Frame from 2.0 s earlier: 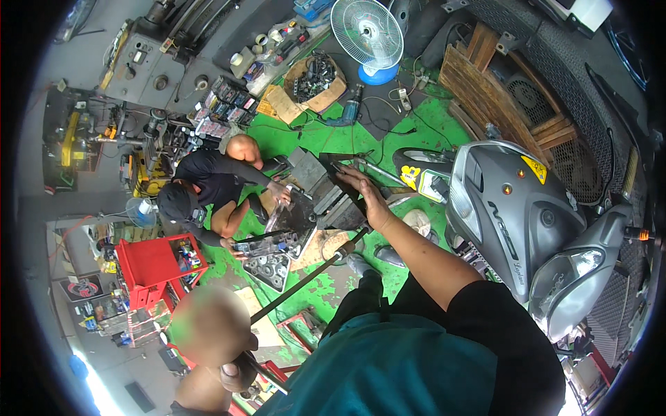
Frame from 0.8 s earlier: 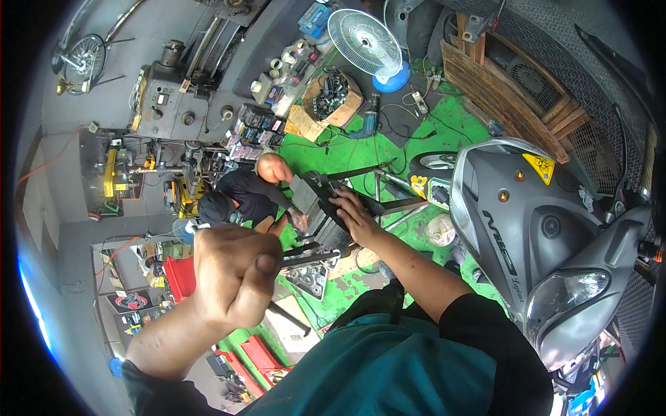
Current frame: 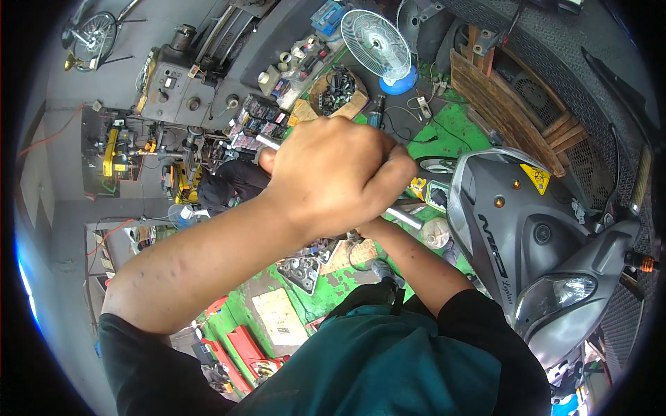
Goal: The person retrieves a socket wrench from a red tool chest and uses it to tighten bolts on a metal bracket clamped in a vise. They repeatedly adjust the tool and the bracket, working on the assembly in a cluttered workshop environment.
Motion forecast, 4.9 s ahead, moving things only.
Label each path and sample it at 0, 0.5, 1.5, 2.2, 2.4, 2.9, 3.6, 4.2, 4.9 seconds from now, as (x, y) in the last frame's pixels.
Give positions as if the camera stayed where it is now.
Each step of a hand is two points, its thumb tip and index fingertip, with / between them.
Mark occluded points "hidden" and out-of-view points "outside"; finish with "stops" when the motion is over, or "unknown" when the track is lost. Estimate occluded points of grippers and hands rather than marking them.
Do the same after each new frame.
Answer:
long T-handle socket wrench: (349, 189) (356, 202) hidden (382, 179) stops
chrome L-shaped socket wrench: hidden hidden hidden hidden hidden (256, 413) (275, 257) (288, 215) (293, 216)
left hand: (395, 163)/(365, 175) (415, 153)/(394, 149) (313, 389)/(309, 391) (331, 401)/(340, 402) outside outside/(260, 408) (285, 274)/(291, 265) (284, 222)/(284, 214) (288, 222)/(293, 210)
right hand: (339, 209)/(332, 188) (371, 178)/(358, 179) (404, 239)/(410, 236) (355, 307)/(369, 301) (353, 319)/(366, 314) (290, 352)/(288, 339) (303, 295)/(310, 285) (384, 235)/(388, 229) (370, 213)/(367, 210)

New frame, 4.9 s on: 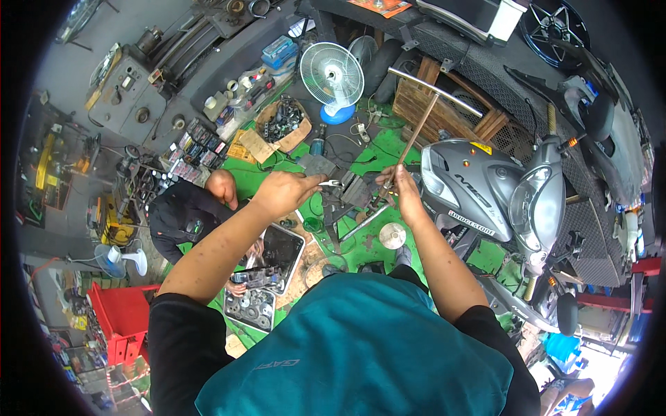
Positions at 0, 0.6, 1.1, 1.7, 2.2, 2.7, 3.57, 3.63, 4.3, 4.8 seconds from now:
long T-handle socket wrench: (415, 134) (415, 135) (410, 140) (403, 131) (403, 130) (403, 129) (406, 131) (406, 128) (410, 145) (410, 145)
chrome L-shaped socket wrench: (322, 184) (318, 186) (318, 188) (322, 185) (323, 189) (325, 193) (312, 184) (311, 190) (353, 237) (392, 223)
left hand: (317, 191)/(320, 179) (325, 190)/(305, 190) (329, 191)/(305, 196) (334, 185)/(308, 197) (337, 188)/(309, 206) (339, 188)/(313, 213) (317, 189)/(303, 196) (316, 197)/(304, 205) (355, 257)/(351, 248) (338, 249)/(335, 242)
right hand: (400, 165)/(385, 174) (396, 168)/(382, 184) (393, 171)/(378, 189) (386, 166)/(375, 186) (386, 166)/(375, 186) (384, 164)/(376, 186) (374, 170)/(368, 171) (378, 172)/(374, 170) (353, 241)/(349, 238) (394, 194)/(392, 217)

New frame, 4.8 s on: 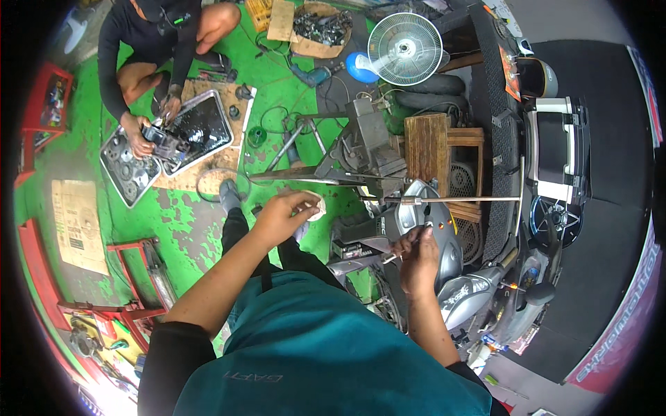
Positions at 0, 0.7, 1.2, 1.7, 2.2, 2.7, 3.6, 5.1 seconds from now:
long T-handle socket wrench: (463, 199) (463, 199) (463, 199) (463, 199) (463, 199) (465, 197) (460, 192) (469, 212)
chrome L-shaped socket wrench: (408, 245) (403, 256) (403, 251) (374, 228) (351, 218) (331, 190) (384, 177) (337, 192)
left hand: (317, 213)/(317, 202) (367, 184)/(366, 172) (369, 193)/(371, 174) (375, 225)/(374, 221) (355, 223)/(354, 222) (348, 195)/(338, 193) (393, 187)/(395, 171) (351, 193)/(350, 190)
right hand: (434, 229)/(411, 240) (413, 236)/(402, 233) (410, 229)/(401, 224) (372, 248)/(375, 223) (371, 251)/(372, 230) (495, 205)/(522, 190) (528, 175)/(515, 186) (556, 234)/(548, 219)

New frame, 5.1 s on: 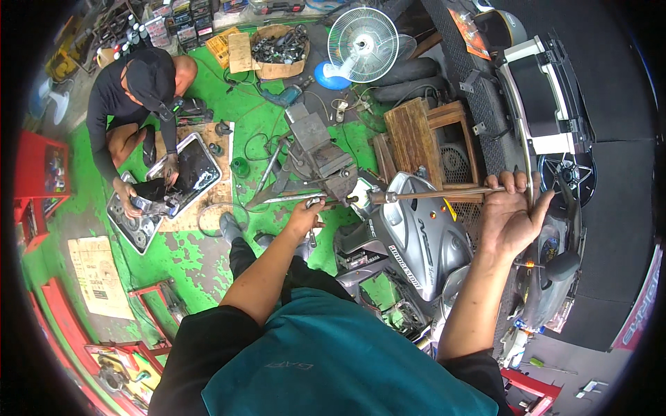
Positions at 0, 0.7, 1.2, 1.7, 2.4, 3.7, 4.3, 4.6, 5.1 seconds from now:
long T-handle socket wrench: (442, 193) (438, 183) (429, 196) (422, 196) (405, 211) (266, 243) (252, 232) (259, 227) (268, 225)
chrome L-shaped socket wrench: (311, 204) (327, 208) (313, 205) (319, 187) (321, 188) (90, 170) (307, 179) (307, 186) (308, 184)
left hand: (324, 202)/(325, 199) (335, 213)/(334, 199) (325, 206)/(320, 192) (336, 194)/(338, 164) (337, 194)/(341, 161) (114, 158)/(115, 140) (323, 187)/(327, 164) (320, 190)/(325, 172) (311, 184)/(323, 172)
right hand: (553, 194)/(536, 176) (544, 163)/(530, 150) (529, 186)/(503, 152) (521, 176)/(490, 188) (490, 207)/(461, 215) (201, 284)/(183, 257) (183, 261)/(173, 249) (193, 234)/(188, 223) (246, 231)/(248, 229)

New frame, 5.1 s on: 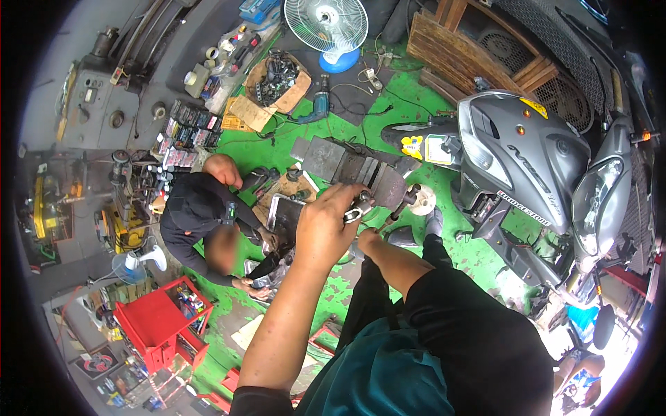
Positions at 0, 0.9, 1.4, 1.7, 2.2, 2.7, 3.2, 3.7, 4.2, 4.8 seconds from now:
long T-handle socket wrench: (385, 226) (383, 225) (387, 209) (396, 188) (395, 200) (395, 238) (470, 252) (523, 214) (462, 193) (399, 273)
chrome L-shaped socket wrench: (353, 215) (350, 210) (346, 212) (346, 216) (347, 219) (346, 218) (348, 207) (358, 193) (363, 190) (363, 184)
left hand: (356, 212)/(359, 193) (364, 202)/(360, 191) (356, 206)/(357, 193) (355, 206)/(358, 195) (359, 207)/(359, 195) (363, 205)/(359, 196) (350, 210)/(361, 186) (367, 195)/(362, 178) (374, 191)/(366, 178) (372, 191)/(368, 173)
right hand: (366, 247)/(368, 243) (362, 256)/(361, 250) (386, 231)/(386, 227) (389, 206)/(390, 202) (390, 215)/(391, 211) (382, 276)/(377, 273) (460, 250)/(451, 263) (620, 138)/(579, 195) (515, 113)/(495, 166) (370, 335)/(390, 318)

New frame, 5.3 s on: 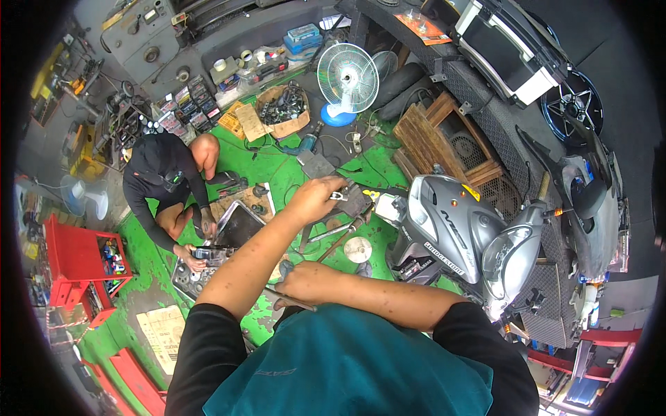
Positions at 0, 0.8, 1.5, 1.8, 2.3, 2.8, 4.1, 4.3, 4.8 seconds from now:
long T-handle socket wrench: (329, 252) (417, 267) (384, 276) (357, 348) outside outside outside outside outside
chrome L-shaped socket wrench: (336, 197) (298, 221) (243, 371) (242, 413) outside outside outside outside outside
thin metal stud rod with nuts: hidden hidden (298, 334) (283, 383) outside outside outside outside outside
left hand: (333, 198)/(344, 186) (293, 220)/(305, 196) (238, 353)/(226, 345) (229, 403)/(221, 393) outside outside outside outside outside
right hand: (281, 310)/(292, 293) (412, 278)/(401, 280) (372, 287)/(354, 260) (337, 362)/(319, 350) outside outside outside outside outside/(224, 414)

